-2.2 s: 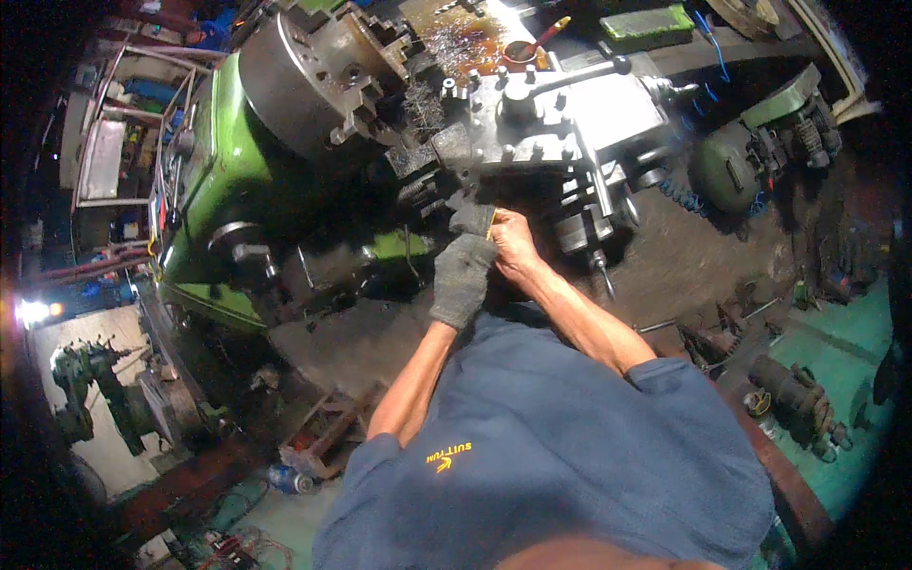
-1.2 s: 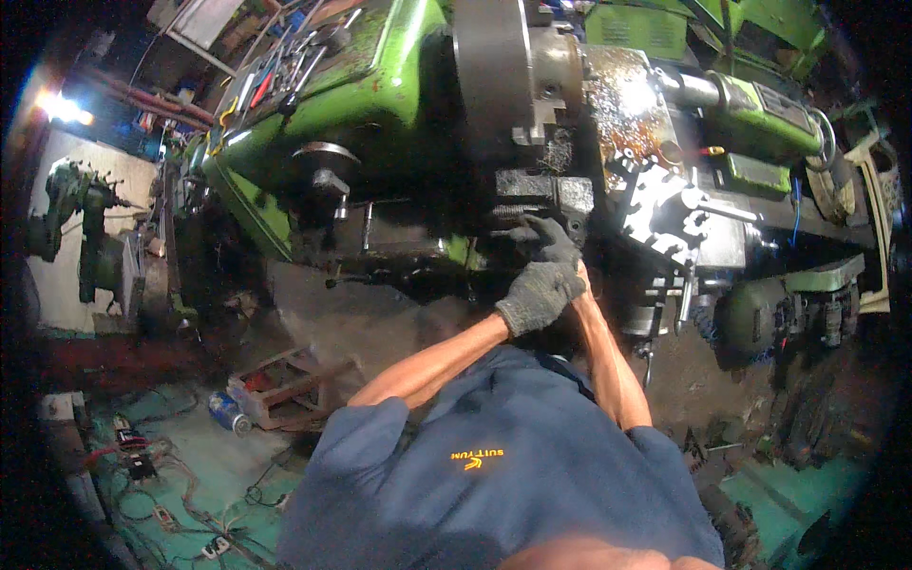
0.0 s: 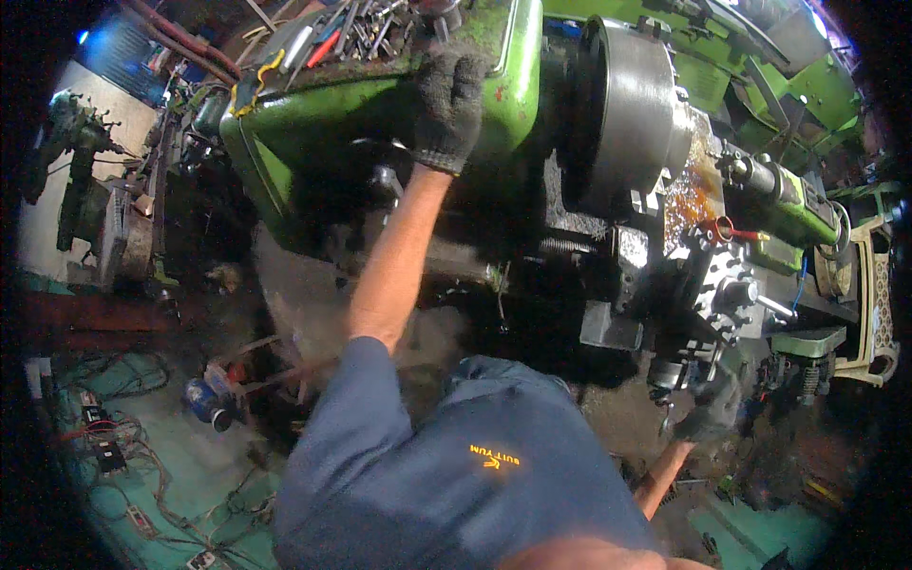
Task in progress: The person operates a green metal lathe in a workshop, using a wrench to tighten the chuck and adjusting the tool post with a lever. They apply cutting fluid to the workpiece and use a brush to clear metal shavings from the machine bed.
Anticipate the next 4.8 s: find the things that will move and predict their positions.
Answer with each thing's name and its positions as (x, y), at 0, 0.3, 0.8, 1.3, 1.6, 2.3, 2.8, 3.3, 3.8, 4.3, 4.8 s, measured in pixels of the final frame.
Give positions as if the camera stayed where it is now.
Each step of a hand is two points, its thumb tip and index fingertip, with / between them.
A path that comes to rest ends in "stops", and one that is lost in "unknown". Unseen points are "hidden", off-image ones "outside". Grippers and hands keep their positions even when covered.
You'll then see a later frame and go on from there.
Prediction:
T-handle chuck key: (407, 233) (407, 233) (407, 233) (403, 247) (455, 249) (608, 25) (629, 71) (634, 38) (653, 52) (652, 125) (654, 117)
steel extension pipe: (714, 363) (720, 369) (728, 377) (735, 384) (710, 422) (688, 451) (691, 397) (676, 367) (691, 354) (680, 374) (692, 331)
gear lever with black knob: (442, 28) (411, 45) stops
left hand: (473, 56)/(476, 51) (417, 64)/(415, 61) (413, 227)/(410, 223) (411, 226)/(402, 210) (456, 242)/(446, 243) (625, 10)/(621, 4) (630, 77)/(641, 63) (652, 46)/(640, 33) (675, 63)/(655, 53) (658, 139)/(669, 135) (671, 115)/(680, 105)
right hand: (721, 373)/(721, 367) (714, 351)/(724, 348) (709, 345)/(707, 350) (677, 404)/(689, 396) (652, 434)/(669, 424) (651, 467)/(646, 469) (671, 434)/(663, 441) (663, 410)/(663, 415) (682, 401)/(680, 402) (676, 417)/(675, 419) (696, 389)/(695, 393)

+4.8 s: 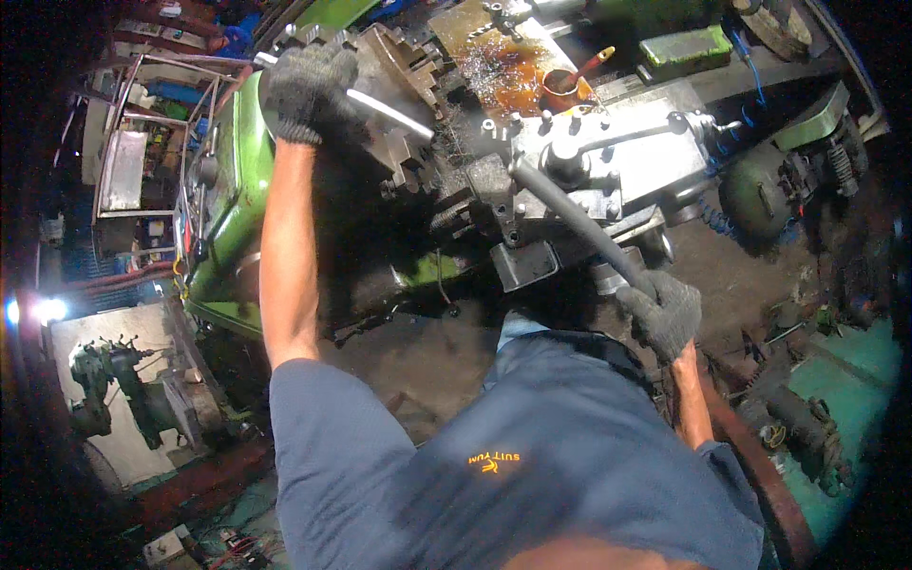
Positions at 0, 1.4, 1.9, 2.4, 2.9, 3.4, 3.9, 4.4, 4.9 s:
T-handle chuck key: (345, 94) outside outside (326, 15) (298, 51) (307, 44) (329, 34) (346, 32) (347, 31)
steel extension pipe: (581, 225) (484, 26) outside outside outside (641, 152) (652, 188) (639, 173) (639, 173)
left hand: (353, 76)/(350, 61) (363, 4)/outside outside (347, 3)/(347, 2) (278, 89)/(270, 71) outside (305, 25)/(301, 6) (313, 17)/(309, 5) (312, 19)/(308, 8)
right hand: (620, 292)/(635, 291) (600, 70)/(639, 68) outside outside (649, 16)/(651, 18) (662, 209)/(670, 231) (665, 199)/(671, 204) (510, 37)/(503, 16) (481, 50)/(485, 41)

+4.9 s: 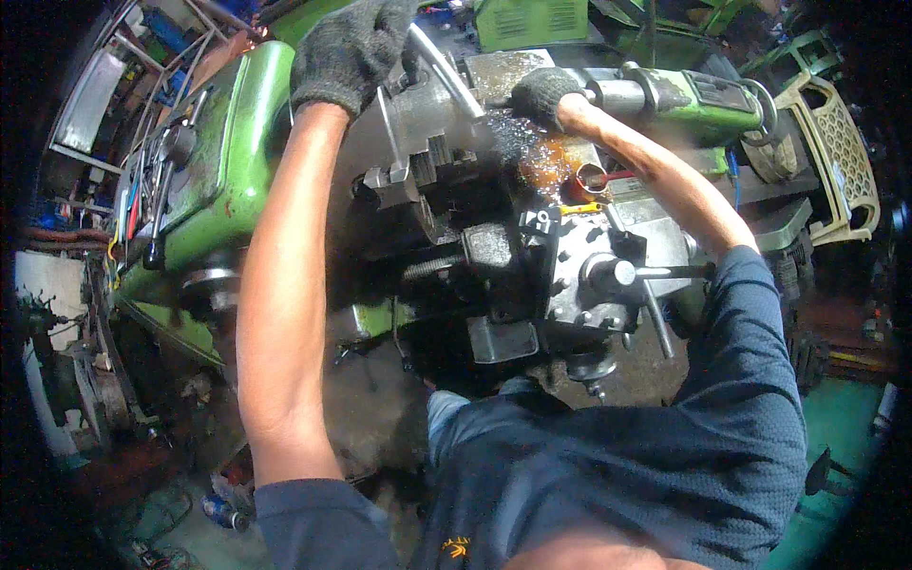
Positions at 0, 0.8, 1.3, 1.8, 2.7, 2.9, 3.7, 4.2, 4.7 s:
T-handle chuck key: (420, 43) (418, 40) (421, 38) (416, 41) (430, 37) (412, 45) (404, 41) (384, 16) (372, 17)
small cylindrical metal workpiece: hidden (533, 82) (530, 79) hidden hidden hidden hidden (671, 351) (583, 332)
left hand: (396, 9)/outside (408, 4)/outside (408, 2)/outside (407, 1)/outside outside (391, 7)/outside (398, 4)/outside outside outside
right hand: (521, 114)/(525, 105) (554, 117)/(535, 94) (536, 129)/(511, 95) (505, 113)/(498, 109) (506, 115)/(496, 98) (494, 124)/(482, 114) (512, 103)/(502, 85) (732, 358)/(703, 322) (649, 322)/(621, 294)

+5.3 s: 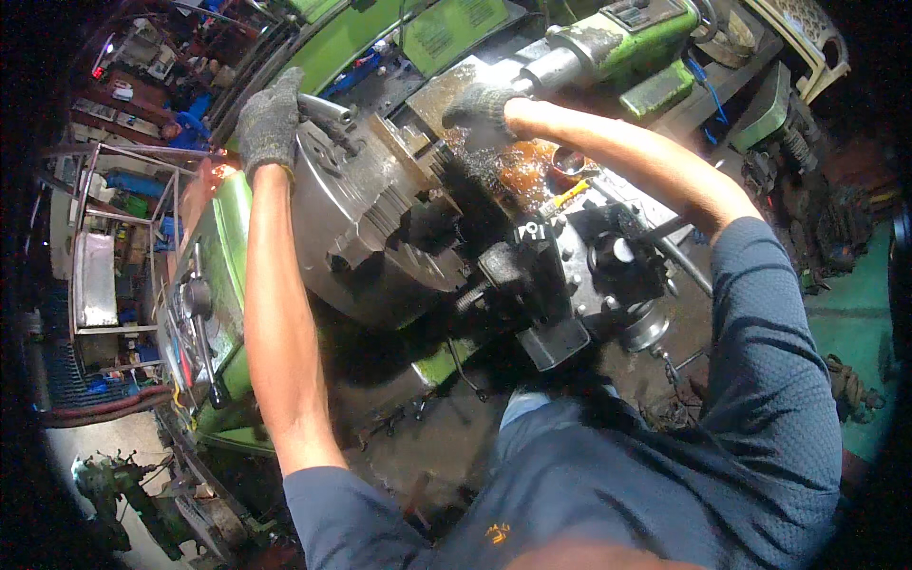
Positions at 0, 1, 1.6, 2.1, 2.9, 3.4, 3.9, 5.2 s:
T-handle chuck key: (314, 108) (329, 68) (317, 88) (294, 102) (369, 157) (331, 196) (313, 183) (313, 126)
steel extension pipe: (661, 242) (661, 242) (661, 242) (661, 242) (672, 186) (589, 130) (550, 112) (518, 127)
left hand: (298, 77)/(281, 97) (338, 77)/(343, 61) (241, 184)/(238, 181) (347, 50)/(339, 51) (346, 153)/(330, 152) (362, 170)/(351, 164) (357, 151)/(346, 145) (371, 115)/(372, 100)
right hand: (469, 145)/(451, 124) (455, 143)/(444, 141) (444, 159)/(436, 148) (548, 104)/(538, 94) (701, 220)/(706, 223) (650, 146)/(660, 144) (616, 122)/(636, 117) (620, 163)/(670, 194)

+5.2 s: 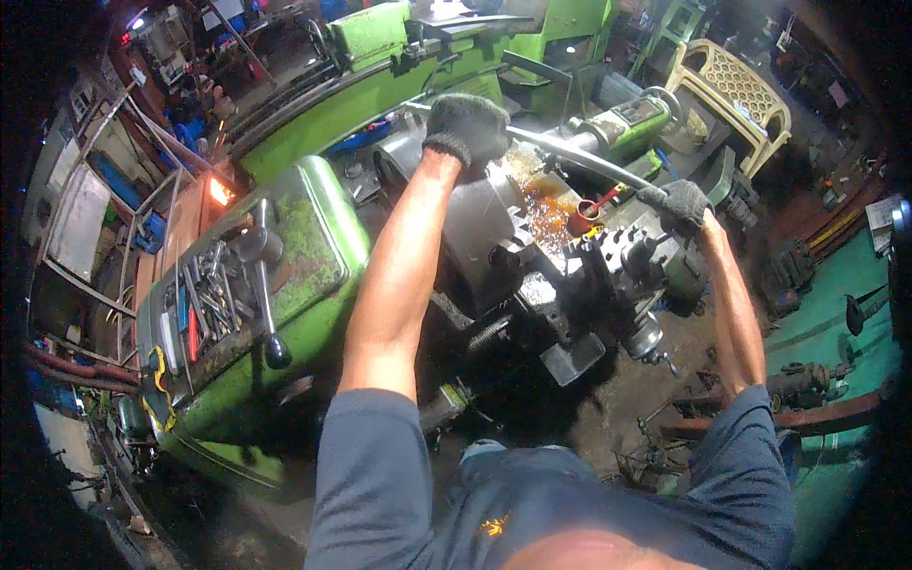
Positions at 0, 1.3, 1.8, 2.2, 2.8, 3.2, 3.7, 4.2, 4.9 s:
T-handle chuck key: (467, 123) (464, 112) (439, 127) (492, 214) (389, 428) (358, 449) (369, 440) stops
steel extension pipe: (591, 162) (620, 176) (698, 253) (661, 252) (640, 244) (637, 246) stops
gear lever with black knob: (266, 302) (266, 302) (266, 302) (266, 302) (266, 302) (266, 302) (266, 302) (348, 288) (417, 265)
left hand: (491, 136)/(485, 128) (477, 119)/(470, 111) (440, 136)/(437, 129) (490, 208)/(482, 208) (405, 417)/(383, 423) (352, 418)/(340, 411) (289, 390)/(280, 376) (377, 333)/(343, 311) (476, 413)/(475, 413)
right hand: (638, 194)/(663, 216) (670, 228)/(675, 228) (700, 299)/(699, 311) (662, 297)/(662, 303) (642, 282)/(635, 288) (665, 263)/(642, 278) (671, 268)/(651, 272) (682, 248)/(677, 263) (684, 305)/(668, 314)

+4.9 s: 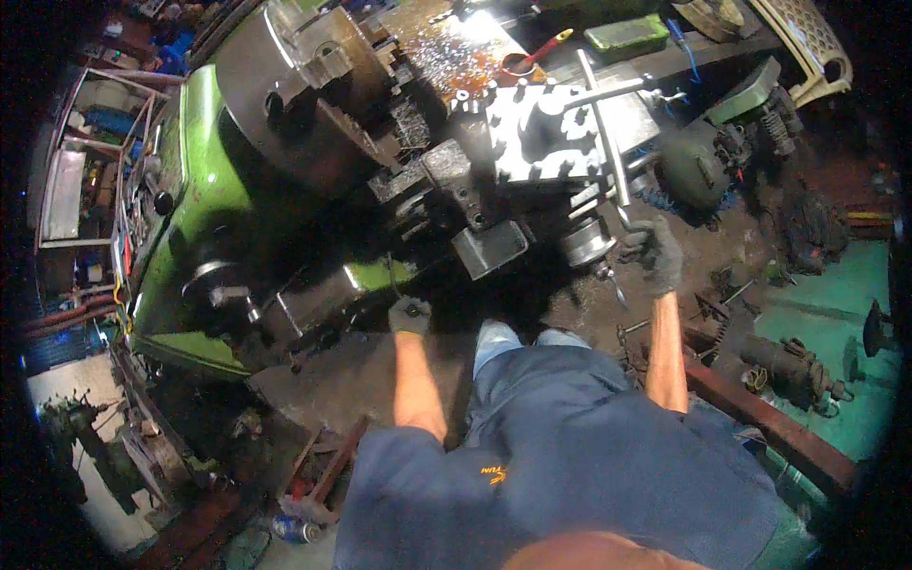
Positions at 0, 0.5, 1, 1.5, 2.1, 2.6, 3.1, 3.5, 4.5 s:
steel extension pipe: (604, 131) (594, 119) (595, 155) (589, 160) (605, 174) stops
left hand: (408, 293)/(407, 293) (402, 312)/(406, 312) (503, 401)/(502, 402) (458, 362)/(459, 361) (486, 380)/(483, 384) (482, 369)/(478, 369) (489, 366)/(482, 372) (488, 372)/(482, 374) (427, 291)/(420, 283)
right hand: (660, 219)/(637, 224) (610, 188)/(600, 192) (625, 206)/(618, 209) (613, 206)/(601, 203) (631, 199)/(619, 206) (638, 197)/(620, 217) (644, 205)/(627, 225) (637, 207)/(621, 228) (664, 200)/(649, 212)

